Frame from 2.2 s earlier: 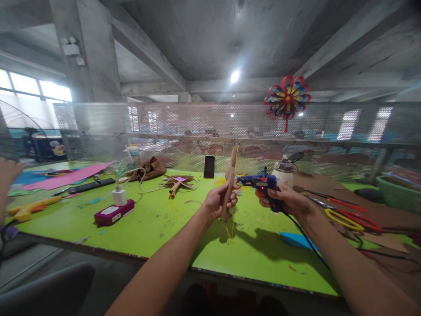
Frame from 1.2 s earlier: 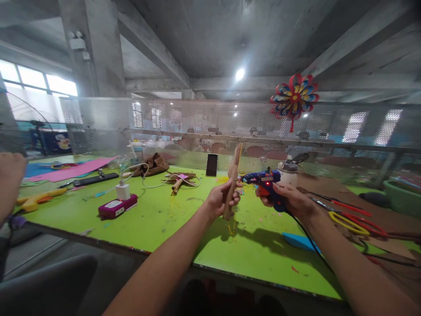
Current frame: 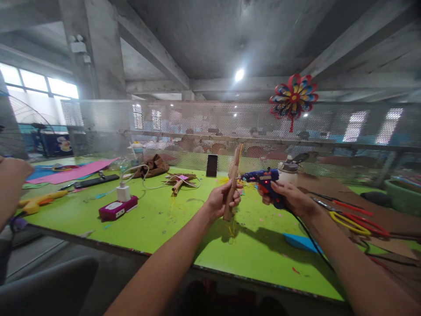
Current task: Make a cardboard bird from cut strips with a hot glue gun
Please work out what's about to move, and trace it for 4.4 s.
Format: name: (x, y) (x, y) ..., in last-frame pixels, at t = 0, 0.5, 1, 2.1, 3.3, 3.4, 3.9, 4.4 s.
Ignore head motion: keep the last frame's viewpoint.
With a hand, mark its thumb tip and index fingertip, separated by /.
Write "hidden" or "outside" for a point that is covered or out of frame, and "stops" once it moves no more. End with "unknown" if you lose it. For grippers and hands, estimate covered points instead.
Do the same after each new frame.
blue hot glue gun: (265, 177) (265, 178) (265, 178) (262, 189) (256, 209) stops
rolled cardboard bird body with yellow string: (233, 183) (233, 183) (232, 182) (232, 181) (237, 185) (237, 185) (243, 189) (243, 190)
left hand: (232, 182)/(240, 187) (232, 182)/(241, 188) (232, 181)/(240, 187) (231, 180)/(240, 186) (236, 184)/(246, 190) (236, 184)/(247, 190) (241, 188)/(252, 195) (243, 189)/(253, 196)
right hand: (272, 185)/(263, 189) (271, 186)/(265, 189) (271, 187)/(265, 190) (258, 193)/(262, 195) (263, 184)/(258, 186) (262, 187)/(257, 186) (260, 184)/(259, 186) (255, 184)/(255, 187)

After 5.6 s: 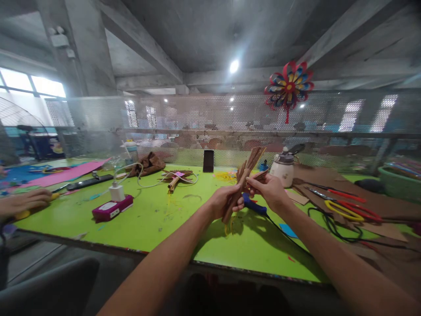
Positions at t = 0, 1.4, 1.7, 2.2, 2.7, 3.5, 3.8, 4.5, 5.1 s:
small brown cardboard wing piece: (259, 177) (258, 179) (258, 179) (257, 180) (257, 179) (257, 179) (257, 179) (253, 177) (248, 173)
left hand: (241, 186)/(250, 191) (244, 188)/(245, 194) (244, 189)/(244, 196) (244, 189)/(245, 195) (245, 189)/(245, 195) (245, 189)/(245, 196) (245, 189)/(245, 196) (243, 188)/(244, 192) (241, 185)/(242, 187)

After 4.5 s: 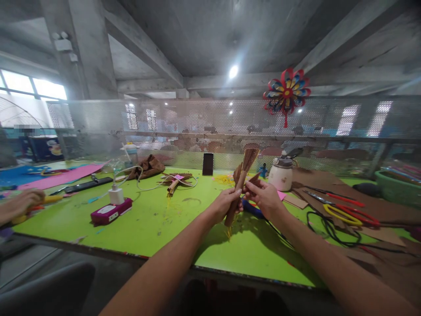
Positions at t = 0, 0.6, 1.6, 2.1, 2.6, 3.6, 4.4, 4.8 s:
rolled cardboard bird body with yellow string: (239, 187) (235, 184) (232, 181) (234, 180) (232, 180) (238, 186) stops
small brown cardboard wing piece: (253, 181) (248, 177) (241, 186) (239, 189) (237, 188) (245, 189) stops
left hand: (243, 191)/(244, 196) (241, 189)/(241, 191) (236, 183)/(237, 188) (238, 184)/(240, 186) (237, 183)/(239, 185) (242, 191)/(243, 195) (243, 192)/(242, 199) (243, 192)/(242, 199)
right hand: (247, 184)/(249, 185) (252, 178)/(252, 185) (245, 187)/(246, 190) (240, 189)/(239, 191) (239, 190)/(236, 180) (246, 190)/(246, 191) stops

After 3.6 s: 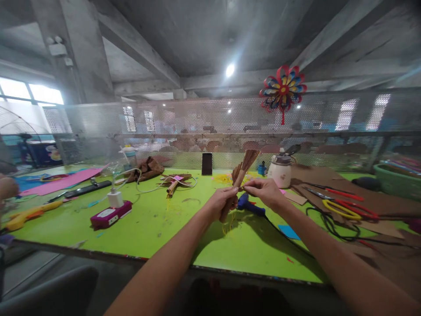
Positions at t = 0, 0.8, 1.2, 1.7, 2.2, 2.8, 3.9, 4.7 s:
small brown cardboard wing piece: (243, 188) (243, 190) (243, 190) (243, 189) (246, 189) (248, 184) (248, 186) (247, 177)
right hand: (244, 189)/(244, 190) (243, 189)/(243, 191) (242, 189)/(242, 192) (242, 189)/(243, 192) (247, 183)/(246, 188) (255, 177)/(253, 174) (244, 189)/(243, 188) (265, 168)/(264, 166)

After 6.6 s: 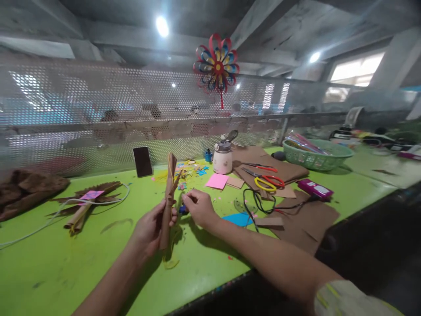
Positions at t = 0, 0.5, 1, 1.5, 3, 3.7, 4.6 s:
blue hot glue gun: (184, 209) (184, 209) (184, 209) (184, 209) (197, 189) stops
rolled cardboard bird body with yellow string: (168, 202) (164, 200) (163, 201) (159, 201) (159, 206) stops
small brown cardboard wing piece: (176, 183) (176, 187) (173, 184) (171, 184) (160, 183) stops
left hand: (168, 204)/(174, 203) (168, 203)/(171, 204) (165, 200)/(167, 203) (162, 201)/(166, 203) (155, 203)/(164, 206) stops
right hand: (185, 197)/(185, 205) (203, 167)/(203, 175) (265, 163)/(269, 170) (239, 184)/(245, 189) (199, 193)/(190, 199) (197, 193)/(190, 202) (198, 195)/(190, 203)

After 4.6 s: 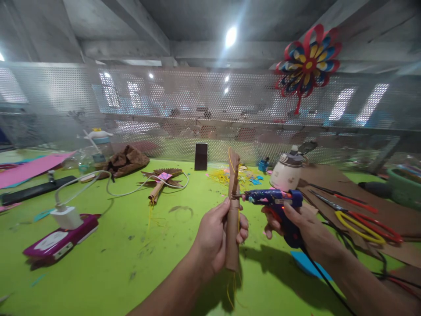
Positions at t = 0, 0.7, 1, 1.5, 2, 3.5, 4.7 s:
blue hot glue gun: (278, 201) (278, 200) (278, 201) (279, 202) (275, 205) (283, 201) (290, 198)
right hand: (282, 207)/(266, 213) (281, 207)/(266, 212) (280, 208)/(266, 213) (280, 209)/(265, 212) (275, 213)/(267, 224) (289, 206)/(268, 210) (295, 204)/(275, 205)

